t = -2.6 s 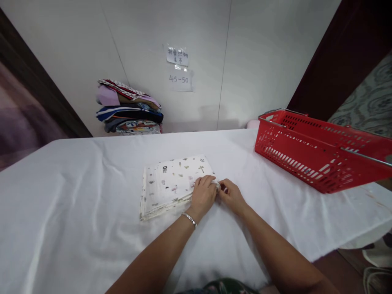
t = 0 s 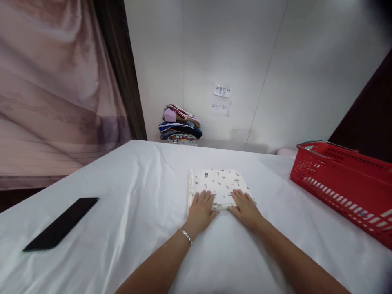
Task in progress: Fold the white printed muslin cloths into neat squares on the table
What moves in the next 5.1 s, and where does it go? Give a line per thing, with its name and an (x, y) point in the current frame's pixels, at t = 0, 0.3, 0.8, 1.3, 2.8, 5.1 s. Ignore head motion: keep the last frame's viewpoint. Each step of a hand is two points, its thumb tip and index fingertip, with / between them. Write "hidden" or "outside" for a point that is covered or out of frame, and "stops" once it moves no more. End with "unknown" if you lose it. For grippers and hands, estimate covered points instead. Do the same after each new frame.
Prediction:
left hand: (218, 209)/(216, 195) (212, 204)/(210, 202) (196, 196)/(191, 198) (196, 196)/(192, 200) (194, 194)/(188, 189) (190, 179)/(188, 174)
right hand: (231, 207)/(230, 191) (232, 210)/(232, 195) (233, 210)/(233, 196) (233, 210)/(233, 196) (233, 181)/(233, 175) (206, 181)/(206, 173)

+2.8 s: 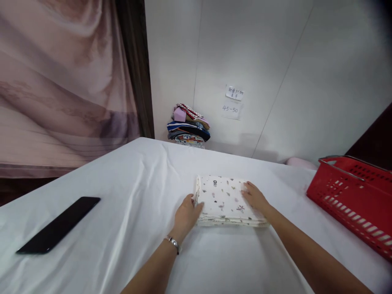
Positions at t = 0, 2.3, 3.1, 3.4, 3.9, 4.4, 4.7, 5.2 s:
white printed muslin cloth: (227, 198) (221, 198) (223, 198) (223, 198) (224, 198) (228, 168) (226, 169) (219, 204)
left hand: (200, 203)/(194, 197) (196, 186)/(194, 179) (195, 184)/(193, 179) (195, 184)/(193, 179) (202, 185)/(190, 180) (203, 165)/(192, 155) (197, 177)/(200, 169) (194, 201)/(201, 198)
right hand: (243, 192)/(242, 185) (213, 189)/(214, 180) (230, 187)/(228, 180) (232, 186)/(230, 175) (233, 185)/(231, 182) (247, 157)/(245, 155) (257, 187)/(248, 182) (249, 226)/(237, 220)

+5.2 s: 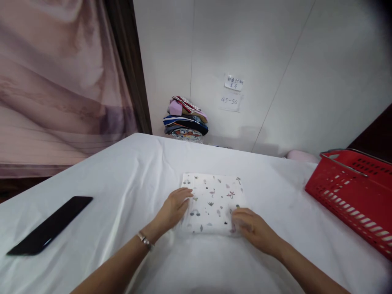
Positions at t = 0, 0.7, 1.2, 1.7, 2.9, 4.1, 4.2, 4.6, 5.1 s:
white printed muslin cloth: (212, 203) (211, 203) (212, 204) (210, 204) (212, 204) (214, 215) (215, 221) (220, 222) (223, 179)
left hand: (187, 199)/(194, 196) (205, 188)/(200, 177) (204, 190)/(199, 178) (202, 189)/(200, 178) (193, 178)/(187, 175) (178, 194)/(174, 166) (177, 201)/(173, 166) (183, 185)/(180, 155) (188, 196)/(201, 185)
right hand: (242, 225)/(230, 218) (222, 187)/(226, 176) (221, 186)/(225, 176) (207, 187)/(209, 176) (234, 178)/(235, 184) (271, 204)/(270, 170) (278, 212)/(276, 174) (277, 203)/(271, 170) (261, 203)/(252, 194)

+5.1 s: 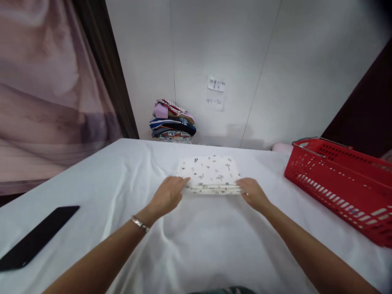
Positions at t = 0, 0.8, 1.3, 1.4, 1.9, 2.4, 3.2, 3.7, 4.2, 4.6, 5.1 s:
white printed muslin cloth: (209, 174) (207, 186) (206, 186) (206, 186) (207, 187) (207, 188) (207, 187) (206, 189) stops
left hand: (177, 193)/(189, 181) (197, 203)/(197, 205) (194, 202)/(196, 204) (192, 202)/(196, 204) (190, 204)/(195, 205) (190, 206)/(195, 207) (189, 208)/(196, 205) (187, 208)/(194, 207) (185, 212)/(191, 210) (198, 209)/(199, 203) (180, 199)/(181, 198)
right hand: (244, 191)/(236, 184) (228, 201)/(224, 202) (232, 200)/(228, 203) (234, 199)/(229, 201) (239, 202)/(230, 202) (239, 205)/(231, 205) (241, 206)/(238, 202) (242, 209)/(240, 210) (221, 214)/(214, 198) (219, 222)/(214, 205) unknown

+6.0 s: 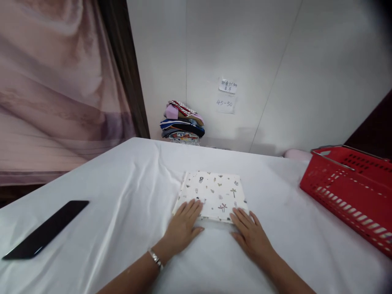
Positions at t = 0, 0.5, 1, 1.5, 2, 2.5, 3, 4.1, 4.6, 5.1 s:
left hand: (201, 228)/(204, 207) (208, 204)/(205, 192) (204, 195)/(199, 184) (190, 184)/(185, 183) (187, 183)/(183, 185) (185, 183)/(183, 184) (185, 183)/(183, 184) (186, 177)/(185, 181) (190, 183)/(186, 185) (184, 197)/(181, 202)
right hand: (235, 233)/(229, 216) (229, 202)/(228, 189) (227, 197)/(230, 188) (227, 197)/(230, 188) (227, 197)/(230, 189) (228, 197)/(230, 188) (224, 192)/(226, 184) (222, 187)/(225, 179) (206, 200)/(209, 190) (190, 221)/(193, 203)

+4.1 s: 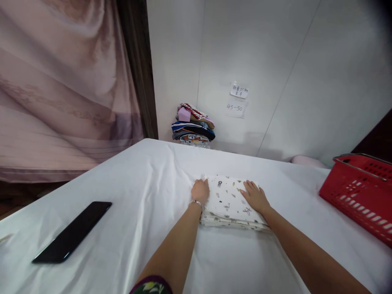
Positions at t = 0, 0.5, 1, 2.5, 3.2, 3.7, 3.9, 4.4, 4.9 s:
white printed muslin cloth: (232, 200) (234, 201) (238, 204) (237, 207) (236, 206) (233, 202) stops
left hand: (206, 180)/(204, 184) (211, 186)/(205, 188) (208, 200)/(205, 205) (201, 217)/(200, 223) (204, 212)/(201, 216) (203, 214)/(201, 216) (202, 213)/(200, 208) (203, 198)/(197, 190) (212, 181)/(202, 179)
right hand: (242, 191)/(244, 183) (231, 205)/(231, 194) (218, 226)/(217, 207) (205, 221)/(204, 220) (206, 224)/(203, 224) (260, 211)/(258, 214) (264, 208)/(262, 201) (257, 191)/(260, 184) (252, 183)/(255, 177)

